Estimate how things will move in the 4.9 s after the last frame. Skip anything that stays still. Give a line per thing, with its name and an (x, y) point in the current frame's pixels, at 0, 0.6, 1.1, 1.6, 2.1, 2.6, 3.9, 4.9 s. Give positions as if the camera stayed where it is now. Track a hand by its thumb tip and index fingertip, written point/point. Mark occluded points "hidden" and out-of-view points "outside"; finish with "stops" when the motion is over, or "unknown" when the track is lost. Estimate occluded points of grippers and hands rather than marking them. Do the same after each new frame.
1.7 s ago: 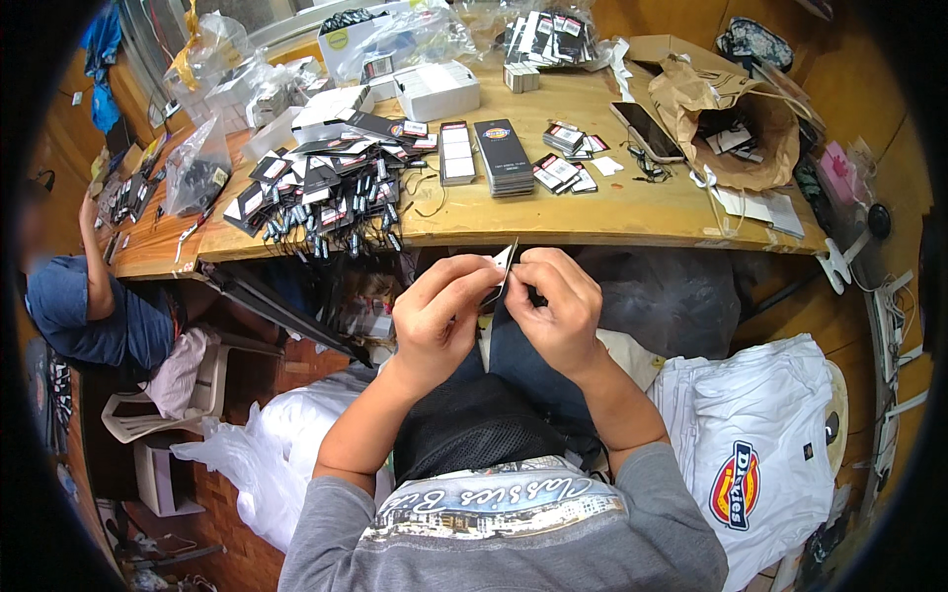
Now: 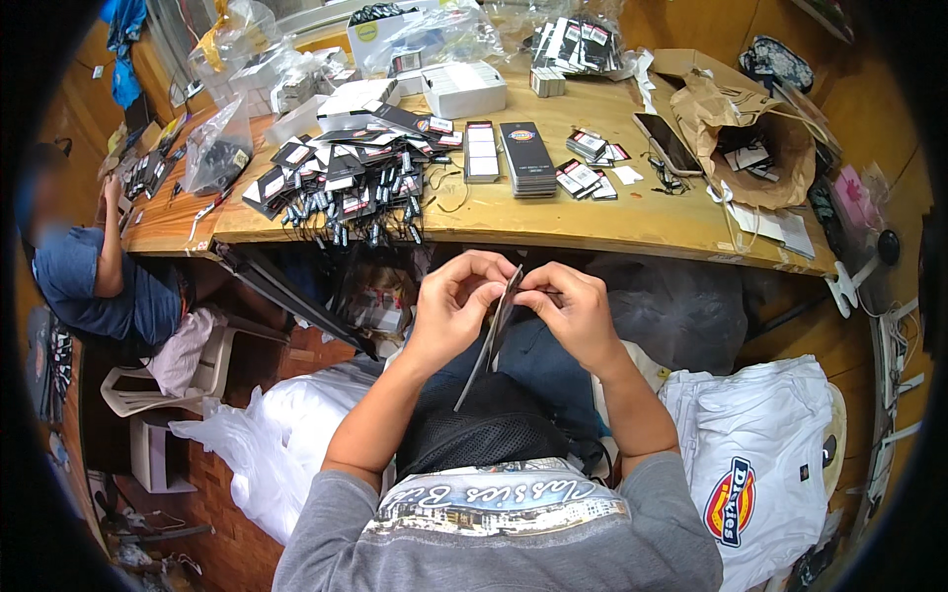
black and white hang tag set: (496, 323) (480, 328) (498, 293) (501, 308) (489, 312) (483, 330) (412, 122) (412, 122)
black Dickies hang tag set: (527, 151) (527, 151) (527, 151) (527, 151) (527, 151) (527, 151) (523, 146) (515, 168)
left hand: (500, 285)/(500, 281) (454, 261)/(447, 266) (496, 257)/(492, 255) (512, 271)/(513, 247) (523, 287)/(520, 239) (505, 301)/(535, 288) (477, 138)/(474, 102) (509, 149)/(499, 146)
right hand: (527, 296)/(531, 289) (563, 272)/(559, 260) (553, 270)/(550, 258) (550, 271)/(543, 258) (553, 283)/(543, 276) (565, 264)/(558, 255) (533, 149)/(525, 111) (585, 140)/(591, 145)

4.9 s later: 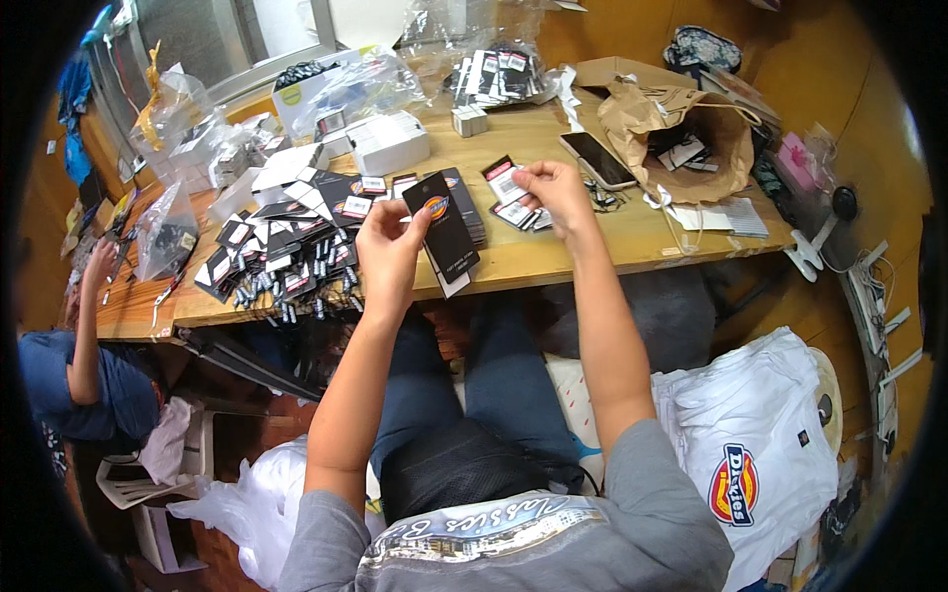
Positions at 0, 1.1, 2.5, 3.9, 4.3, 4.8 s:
black Dickies hang tag set: (441, 226) (483, 296) (437, 333) (449, 329) (459, 323) (447, 336)
black string with plastic seal: hidden (591, 116) (541, 285) hidden hidden hidden
left hand: (431, 210)/(421, 209) (474, 276)/(475, 265) (419, 309)/(417, 299) (437, 337)/(433, 302) (436, 351)/(457, 309) (432, 343)/(431, 328)
right hand: (509, 182)/(516, 185) (585, 119)/(585, 113) (557, 254)/(547, 252) (471, 325)/(483, 320) (475, 321)/(484, 316) (462, 338)/(473, 337)

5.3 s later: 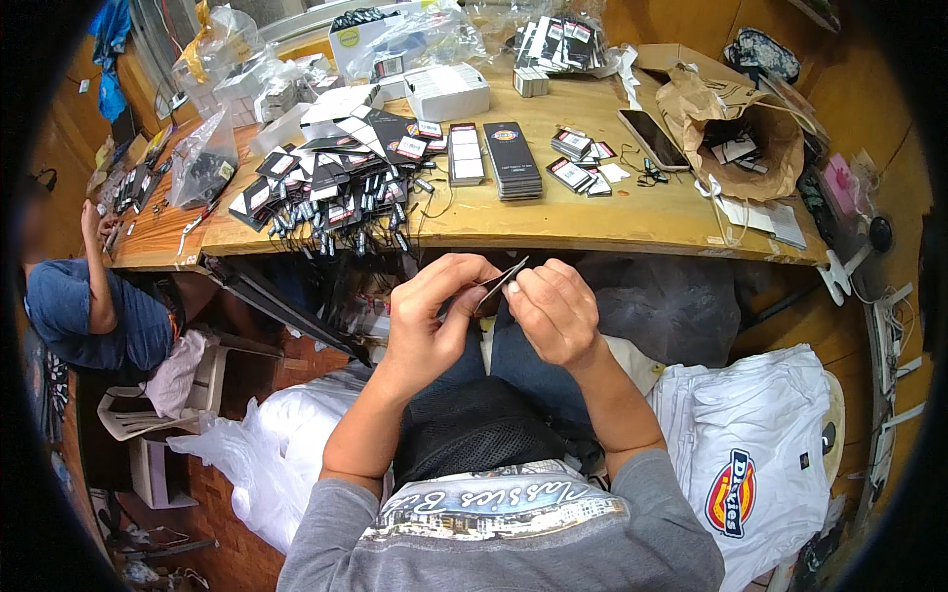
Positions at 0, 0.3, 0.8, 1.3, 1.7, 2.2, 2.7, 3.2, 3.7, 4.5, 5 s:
black Dickies hang tag set: (499, 283) (487, 307) (490, 331) (484, 335) (463, 292) (480, 324) (480, 323) (494, 334) (443, 231) (395, 132) (395, 132)
black Dickies hang tag set: (511, 152) (511, 152) (511, 152) (511, 152) (511, 152) (511, 152) (511, 152) (511, 152) (511, 152) (512, 153) (496, 119)
left hand: (475, 289)/(487, 273) (481, 284)/(488, 272) (485, 285)/(484, 276) (475, 284)/(469, 281) (416, 260)/(410, 263) (489, 286)/(496, 271) (500, 292)/(493, 266) (484, 314)/(527, 296) (361, 149)/(365, 136) (462, 158)/(455, 116) (468, 91)/(466, 83)
right hand: (510, 295)/(518, 292) (515, 292)/(519, 280) (502, 289)/(511, 279) (500, 292)/(500, 280) (528, 295)/(519, 288) (534, 275)/(525, 275) (527, 278)/(520, 282) (529, 270)/(524, 272) (465, 214)/(463, 208) (515, 153)/(510, 116) (501, 76)/(504, 74)

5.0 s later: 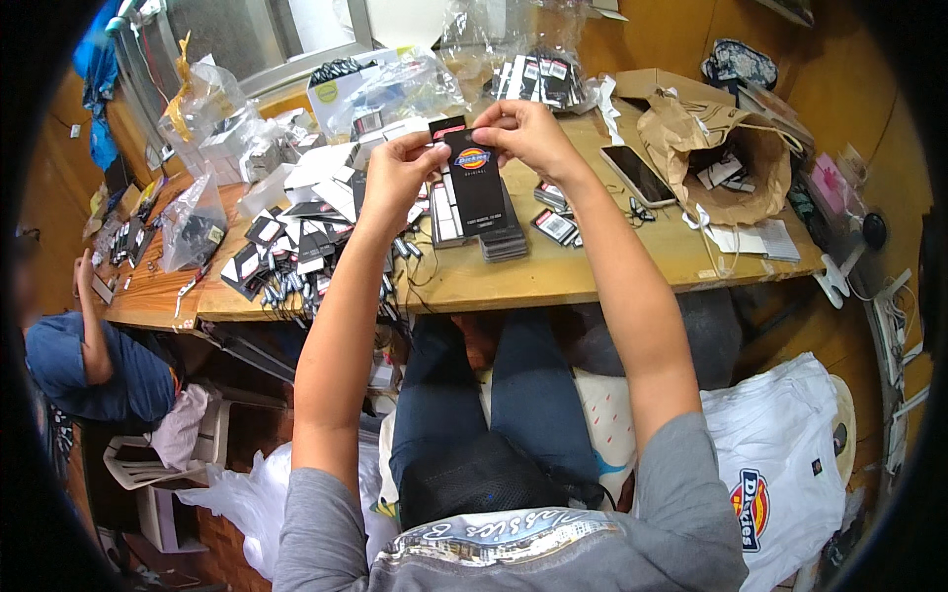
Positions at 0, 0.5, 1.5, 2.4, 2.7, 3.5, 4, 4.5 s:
black Dickies hang tag set: (474, 181) (479, 261) (519, 320) (535, 356) (514, 356) (465, 378) (486, 382) (459, 371)
black string with plastic seal: hidden hidden hidden (549, 291) (528, 319) (524, 310) (535, 314) (575, 306)
left hand: (445, 151)/(442, 142) (463, 217)/(467, 205) (497, 291)/(496, 280) (527, 328)/(534, 312) (501, 346)/(502, 333) (453, 353)/(454, 337) (475, 358)/(476, 345) (443, 336)/(448, 331)
right hand: (476, 133)/(480, 129) (553, 220)/(568, 217) (643, 184)/(645, 180) (557, 279)/(552, 272) (555, 314)/(558, 303) (594, 288)/(593, 281) (623, 267)/(615, 265) (566, 280)/(571, 267)

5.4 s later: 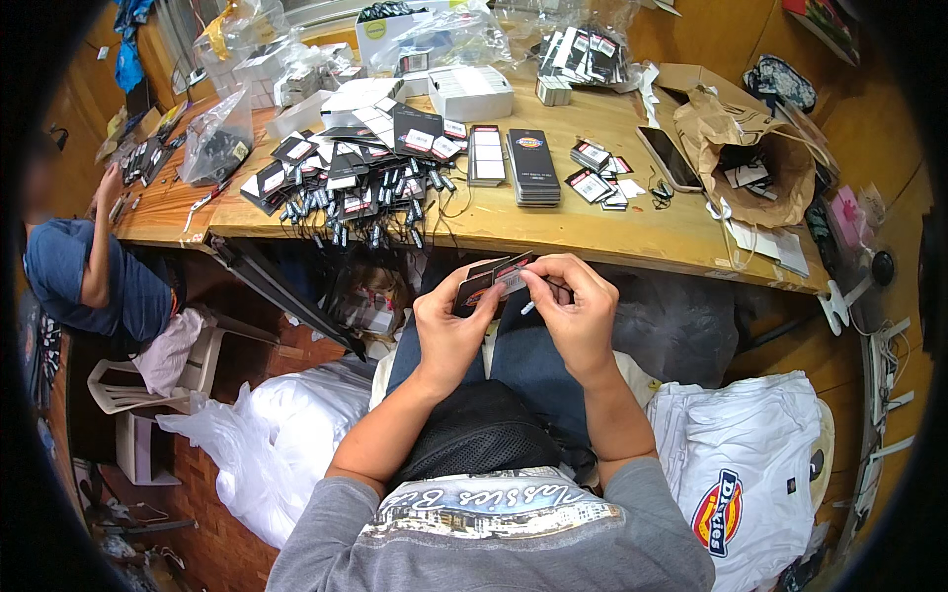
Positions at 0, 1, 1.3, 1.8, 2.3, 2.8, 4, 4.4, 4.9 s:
black Dickies hang tag set: (493, 281) (505, 306) (508, 293) (508, 309) (518, 301) (494, 319) (510, 361) (529, 352) (493, 332)
black string with plastic seal: (530, 305) hidden hidden hidden hidden hidden (479, 305) (505, 303) (523, 307)
left hand: (499, 286)/(494, 268) (502, 308)/(503, 266) (497, 303)/(505, 269) (485, 293)/(486, 276) (491, 311)/(507, 292) (490, 309)/(490, 298) (411, 260)/(422, 259) (458, 290)/(465, 277) (510, 308)/(510, 291)
right hand: (530, 278)/(536, 273) (527, 297)/(544, 295) (527, 294)/(541, 294) (519, 298)/(538, 298) (518, 310)/(537, 306) (503, 324)/(517, 313) (514, 336)/(497, 324) (523, 305)/(525, 291) (534, 307)/(534, 301)

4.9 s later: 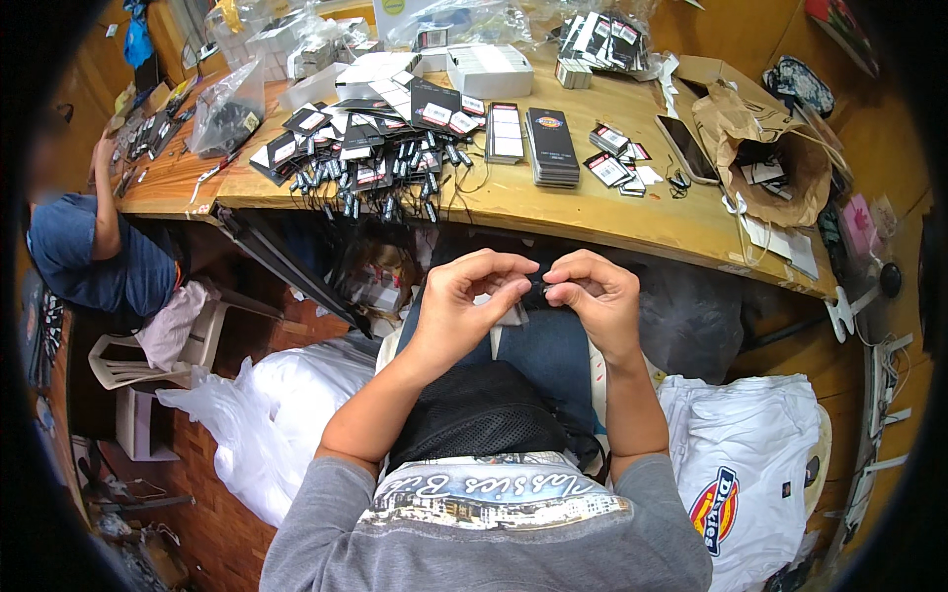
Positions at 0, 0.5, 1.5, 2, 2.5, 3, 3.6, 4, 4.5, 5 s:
black Dickies hang tag set: (507, 311) (502, 315) (497, 343) (495, 322) (486, 266) (469, 194) (454, 129) (446, 97) stops
black Dickies hang tag set: (552, 139) (552, 139) (552, 139) (552, 139) (552, 139) (552, 139) (567, 102) (569, 132) (566, 190) (579, 229)
black string with plastic seal: (539, 287) (542, 290) (527, 289) (542, 253) (558, 213) hidden hidden hidden hidden hidden
left hand: (525, 287)/(527, 269) (528, 296)/(520, 263) (488, 212)/(519, 224) (484, 156)/(536, 169) (461, 241)/(467, 216) (491, 122)/(491, 99) (509, 74)/(502, 50) (554, 102)/(551, 99) (545, 165)/(540, 163) (557, 199)/(554, 193)
right hand: (550, 288)/(550, 281) (553, 289)/(551, 279) (536, 287)/(537, 278) (509, 289)/(513, 283) (575, 214)/(581, 206) (555, 135)/(563, 100) (570, 74)/(571, 67) (604, 134)/(616, 137) (603, 165)/(605, 169) (677, 183)/(679, 175)

